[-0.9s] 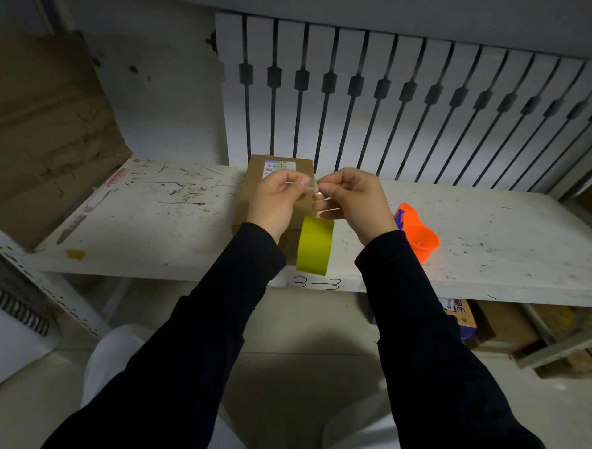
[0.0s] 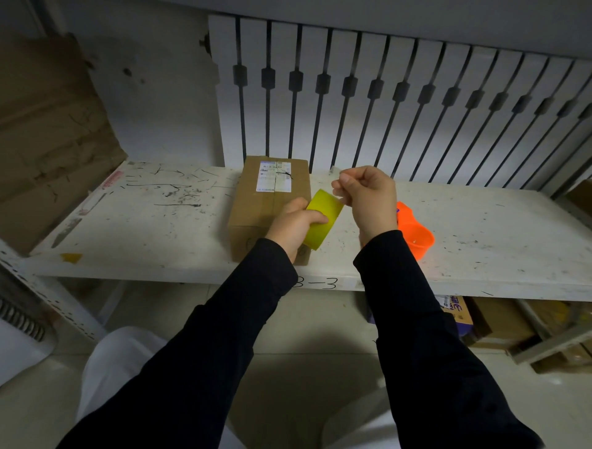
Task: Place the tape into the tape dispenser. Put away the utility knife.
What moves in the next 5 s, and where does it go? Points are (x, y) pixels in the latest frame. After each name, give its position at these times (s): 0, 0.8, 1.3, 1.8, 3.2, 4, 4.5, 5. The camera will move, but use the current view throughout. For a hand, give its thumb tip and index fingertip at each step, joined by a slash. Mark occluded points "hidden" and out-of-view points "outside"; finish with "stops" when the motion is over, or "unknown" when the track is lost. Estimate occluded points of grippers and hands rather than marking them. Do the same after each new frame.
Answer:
yellow tape roll: (322, 218) (322, 218) (346, 215) (388, 205) (454, 234) (444, 239) stops
orange utility knife: hidden hidden hidden (381, 249) (381, 249) (381, 249) (381, 249) (368, 246)
left hand: (329, 218)/(321, 214) (326, 202)/(310, 218) (340, 193)/(343, 204) (365, 193)/(377, 193) (451, 217)/(441, 211) (437, 210)/(436, 205) (380, 219)/(385, 211) (358, 238)/(366, 238)
right hand: (344, 176)/(340, 175) (324, 186)/(332, 196) (348, 185)/(353, 194) (377, 216)/(410, 191) (464, 235)/(467, 235) (453, 244)/(455, 248) (389, 226)/(380, 227) (373, 251)/(375, 244)

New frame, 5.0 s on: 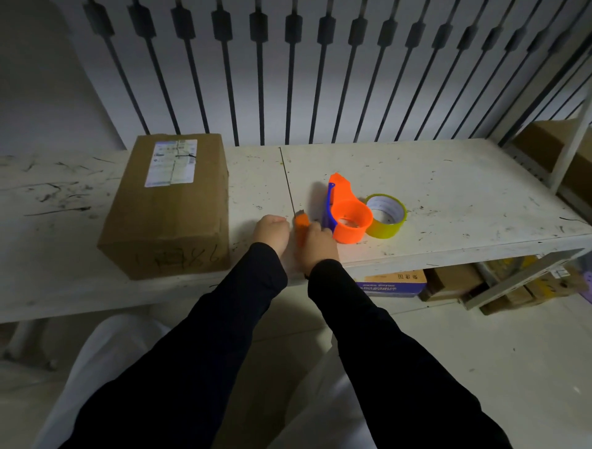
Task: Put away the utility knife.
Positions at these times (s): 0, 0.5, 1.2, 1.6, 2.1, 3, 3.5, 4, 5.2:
orange utility knife: (302, 233) (294, 216) (288, 211) (282, 217) (282, 217) (287, 220) (284, 223) (287, 223) (304, 225)
left hand: (285, 229)/(295, 226) (278, 213)/(305, 227) (275, 207)/(300, 220) (280, 216)/(294, 236) (282, 220)/(296, 226) (285, 219)/(302, 228) (273, 216)/(302, 230) (284, 222)/(306, 234) (295, 236)/(296, 230)
right hand: (305, 240)/(310, 229) (291, 210)/(282, 214) (278, 213)/(275, 198) (291, 210)/(276, 218) (294, 209)/(277, 213) (286, 223)/(279, 232) (285, 224)/(280, 238) (285, 229)/(280, 237) (303, 236)/(297, 239)

